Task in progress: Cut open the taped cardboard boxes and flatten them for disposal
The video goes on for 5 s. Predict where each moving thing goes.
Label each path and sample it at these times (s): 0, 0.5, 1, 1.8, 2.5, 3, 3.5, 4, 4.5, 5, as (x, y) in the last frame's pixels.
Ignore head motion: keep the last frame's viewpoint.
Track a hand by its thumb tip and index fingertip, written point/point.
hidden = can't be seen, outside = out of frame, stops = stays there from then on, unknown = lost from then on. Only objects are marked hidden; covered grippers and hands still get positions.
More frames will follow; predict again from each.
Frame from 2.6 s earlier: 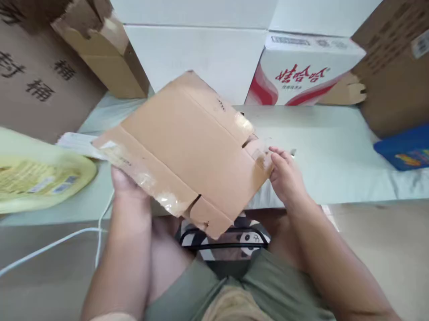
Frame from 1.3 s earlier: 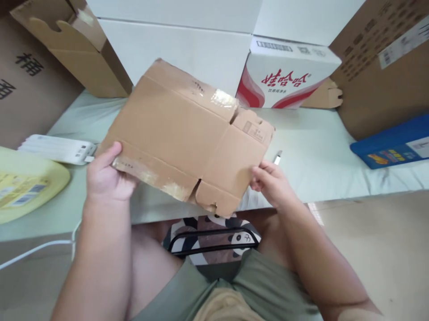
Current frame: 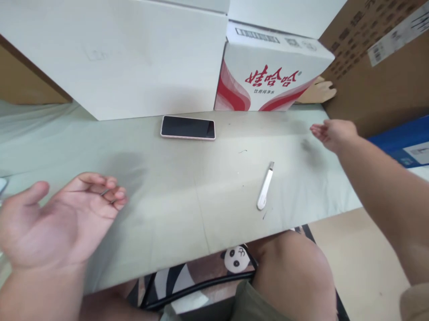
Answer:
small taped brown cardboard box: (23, 78) (23, 78) (23, 78) (23, 78) outside (114, 254) (168, 211) (163, 220) (130, 165) (152, 196)
left hand: (34, 180)/(89, 185) (65, 193)/(80, 203) (6, 200)/(55, 205) outside unknown
right hand: (326, 123)/(325, 120) (229, 148)/(228, 139) (190, 145)/(186, 118) (29, 117)/(1, 96) (70, 195)/(63, 205) (233, 251)/(219, 254) (221, 211)/(239, 186) (228, 238)/(204, 207) (197, 250)/(182, 201) (202, 232)/(188, 209)

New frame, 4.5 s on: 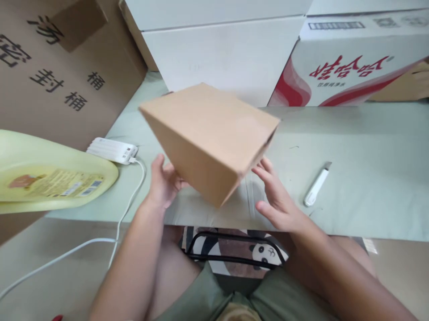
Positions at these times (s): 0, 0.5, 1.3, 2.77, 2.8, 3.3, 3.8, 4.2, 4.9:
small taped brown cardboard box: (211, 141) (224, 165) (219, 169) (218, 170) (218, 170) (218, 169) (218, 169) (217, 169) (222, 170)
white utility knife: (317, 185) (317, 185) (317, 185) (279, 161) (278, 160) (327, 163) (300, 249) (281, 246) (303, 268)
left hand: (166, 152)/(190, 166) (174, 158)/(174, 151) (206, 183)/(205, 164) stops
right hand: (256, 206)/(248, 169) (259, 196)/(249, 178) (250, 202)/(245, 181) (282, 167)/(278, 161) (284, 166)/(279, 159) (323, 164)/(295, 154) (260, 227)/(261, 237) (254, 225)/(247, 228) (263, 229)/(258, 237)

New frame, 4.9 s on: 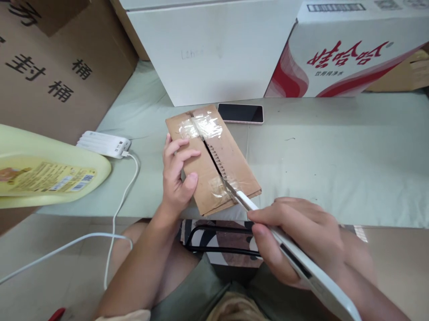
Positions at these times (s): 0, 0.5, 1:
white utility knife: (292, 252) (300, 260) (303, 263)
right hand: (254, 217)/(248, 225) (265, 225)/(259, 239) (269, 230)/(265, 245)

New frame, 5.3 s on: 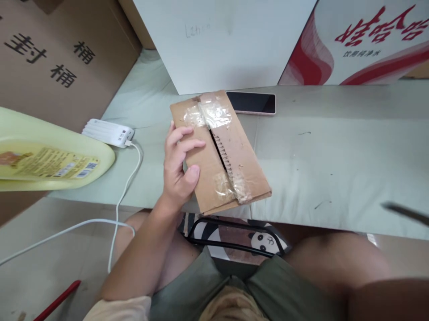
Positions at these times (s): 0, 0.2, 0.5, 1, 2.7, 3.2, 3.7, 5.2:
small taped brown cardboard box: (220, 152) (218, 151) (219, 151) (218, 138) (240, 217) (241, 209) (246, 221) (231, 178)
white utility knife: hidden (311, 152) (286, 158) (286, 176) stops
left hand: (200, 167)/(202, 146) (198, 165)/(203, 145) (212, 195)/(208, 147) (224, 192)/(209, 144) (204, 147)/(202, 159) unknown

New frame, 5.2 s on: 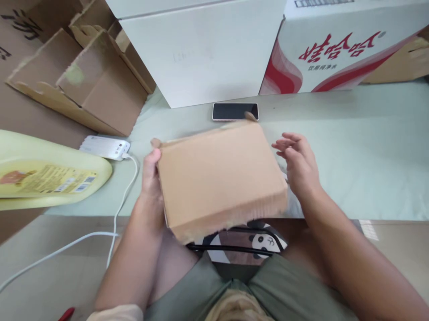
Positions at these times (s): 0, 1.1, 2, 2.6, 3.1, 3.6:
small taped brown cardboard box: (221, 180) (212, 146) (185, 173) (204, 182) (328, 103) outside
left hand: (156, 145)/(171, 150) (148, 147)/(172, 143) (104, 160)/(129, 161) (136, 162)/(140, 135) (135, 143)/(168, 138) (159, 143)/(181, 146)
right hand: (282, 150)/(280, 138) (225, 196)/(227, 179) (270, 154)/(273, 145) (264, 158)/(265, 156) (385, 158)/(366, 158) outside

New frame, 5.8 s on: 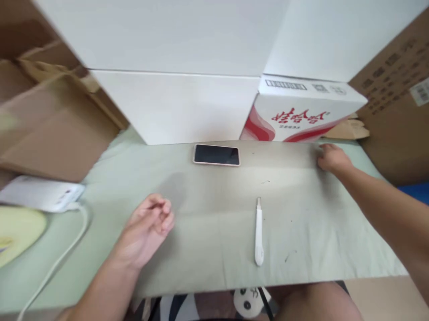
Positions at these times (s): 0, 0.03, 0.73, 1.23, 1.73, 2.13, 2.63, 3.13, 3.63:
small taped brown cardboard box: (54, 125) (54, 125) (54, 125) (103, 140) (195, 222) (202, 233) (207, 226) (197, 175) (202, 211)
left hand: (159, 210)/(159, 209) (157, 210)/(156, 211) (44, 241)/(56, 258) outside (16, 288)/(99, 228) (138, 227)/(139, 203) (128, 217)/(142, 206) (146, 213)/(174, 227) (113, 264)/(127, 232)

